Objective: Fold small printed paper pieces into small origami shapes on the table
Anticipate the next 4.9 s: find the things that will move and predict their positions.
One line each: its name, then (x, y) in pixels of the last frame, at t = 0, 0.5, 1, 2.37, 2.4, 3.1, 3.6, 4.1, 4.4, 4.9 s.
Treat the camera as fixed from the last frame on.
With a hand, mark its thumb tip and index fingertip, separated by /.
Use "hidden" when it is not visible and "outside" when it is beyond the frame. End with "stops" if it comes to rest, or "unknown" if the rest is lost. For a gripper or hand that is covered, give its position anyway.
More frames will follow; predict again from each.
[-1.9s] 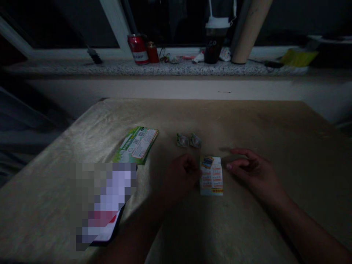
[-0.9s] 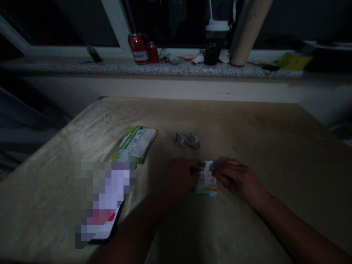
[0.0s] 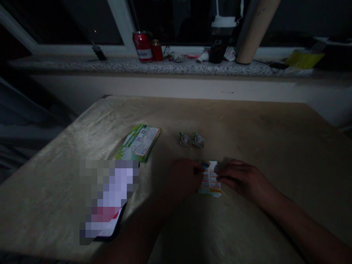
small white printed paper with orange text: (210, 178) (209, 178) (209, 178) (220, 167) (220, 166) (222, 164) (222, 164) (222, 165) (220, 164) (218, 164)
left hand: (201, 173)/(205, 172) (201, 174)/(205, 173) (200, 173)/(205, 170) (209, 167)/(203, 160) (210, 168)/(203, 160) (213, 175)/(203, 167) (213, 175)/(203, 167) (213, 175)/(203, 168) (210, 173)/(200, 166) (207, 174)/(201, 172)
right hand: (219, 180)/(217, 178) (220, 183)/(218, 179) (221, 197)/(217, 178) (221, 175)/(226, 152) (221, 175)/(226, 152) (223, 173)/(228, 151) (224, 173)/(227, 151) (222, 174)/(227, 152) (227, 174)/(228, 150) (227, 176)/(227, 155)

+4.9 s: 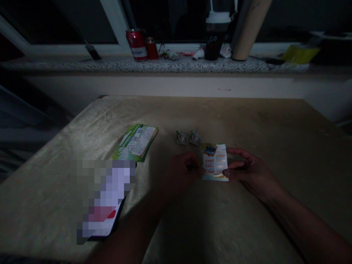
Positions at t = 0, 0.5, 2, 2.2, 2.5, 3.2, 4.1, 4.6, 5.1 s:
small white printed paper with orange text: (215, 162) (213, 159) (216, 178) (218, 180) (218, 180) (218, 184) (222, 186) (216, 186) (204, 186)
left hand: (204, 171)/(199, 170) (204, 170)/(200, 168) (210, 167)/(210, 168) (211, 168)/(211, 169) (212, 168)/(212, 170) (208, 167)/(208, 168) (207, 166)/(207, 168) (205, 166)/(206, 168) (198, 167)/(197, 171)
right hand: (224, 174)/(224, 153) (227, 164)/(225, 150) (223, 171)/(224, 171) (222, 173)/(224, 172) (222, 172)/(223, 172) (219, 171)/(220, 173) (222, 168)/(221, 166) (226, 168)/(219, 168) (216, 170)/(216, 171)

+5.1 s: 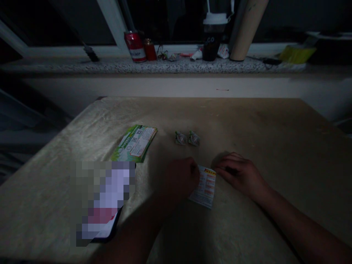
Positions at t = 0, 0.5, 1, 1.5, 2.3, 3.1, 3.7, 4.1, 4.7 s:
small white printed paper with orange text: (203, 186) (204, 186) (204, 186) (205, 187) (204, 187) (205, 187) (203, 187) (204, 186) (198, 173)
left hand: (197, 167)/(197, 171) (197, 168)/(195, 171) (197, 168)/(195, 171) (197, 167)/(195, 170) (197, 168)/(196, 171) (197, 167)/(196, 170) (197, 167)/(195, 170) (197, 166)/(196, 169) (193, 155)/(187, 162)
right hand: (216, 170)/(215, 171) (218, 172)/(217, 175) (218, 170)/(219, 174) (218, 173)/(221, 176) (213, 175)/(219, 180) (217, 183)/(224, 188) (211, 178)/(214, 180) (218, 190)/(222, 191) (210, 186)/(205, 173)

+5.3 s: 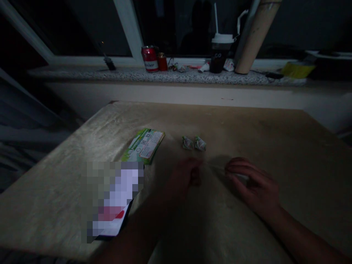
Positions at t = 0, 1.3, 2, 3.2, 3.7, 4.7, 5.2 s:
small white printed paper with orange text: (223, 170) (221, 188) (221, 187) (217, 189) (209, 183) (213, 185) (213, 185)
left hand: (200, 159)/(197, 164) (216, 175)/(219, 175) (217, 173)/(216, 171) (212, 173)/(211, 174) (203, 170)/(202, 171) (212, 184)/(213, 183) (210, 188)/(213, 180)
right hand: (229, 176)/(227, 173) (227, 176)/(226, 178) (227, 177)/(228, 181) (235, 169)/(234, 183) (221, 177)/(219, 176) (216, 183)/(216, 180) (217, 185)/(222, 188)

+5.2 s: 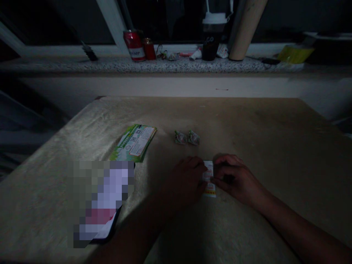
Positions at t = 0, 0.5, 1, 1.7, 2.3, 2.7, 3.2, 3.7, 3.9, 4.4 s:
small white printed paper with orange text: (207, 179) (208, 179) (207, 179) (207, 178) (207, 179) (207, 179) (208, 173) (216, 170) (214, 170) (211, 166)
left hand: (205, 183)/(208, 174) (205, 183)/(212, 176) (205, 183)/(211, 177) (205, 183)/(211, 176) (205, 183)/(211, 177) (211, 203)/(209, 175) (214, 185)/(212, 174) (212, 168)/(214, 167) (210, 167)/(212, 169) (205, 160)/(207, 163)
right hand: (212, 179)/(217, 182) (213, 169)/(216, 174) (213, 159)/(217, 163) (216, 190)/(210, 166) (214, 158)/(215, 147) (216, 158)/(214, 155) (217, 171)/(210, 166) (222, 163)/(220, 166) (220, 164)/(217, 163) (226, 162)/(224, 152)

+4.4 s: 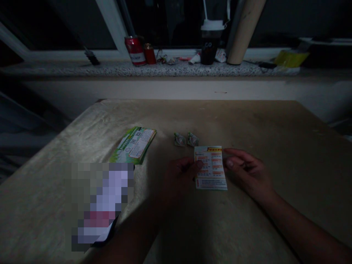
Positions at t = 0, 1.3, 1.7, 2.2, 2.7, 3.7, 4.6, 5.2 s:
small white printed paper with orange text: (210, 168) (221, 161) (226, 164) (208, 176) (213, 176) (213, 178) (214, 177) (216, 177)
left hand: (204, 163)/(206, 166) (210, 172)/(215, 179) (207, 170)/(211, 174) (217, 183)/(219, 178) (214, 178)/(214, 175) (209, 174)/(212, 172) stops
right hand: (225, 164)/(223, 154) (235, 169)/(231, 171) (240, 167)/(239, 175) (220, 185)/(217, 192) (219, 176)/(218, 170) (219, 176)/(217, 170) (221, 176)/(218, 173) (222, 175)/(222, 170)

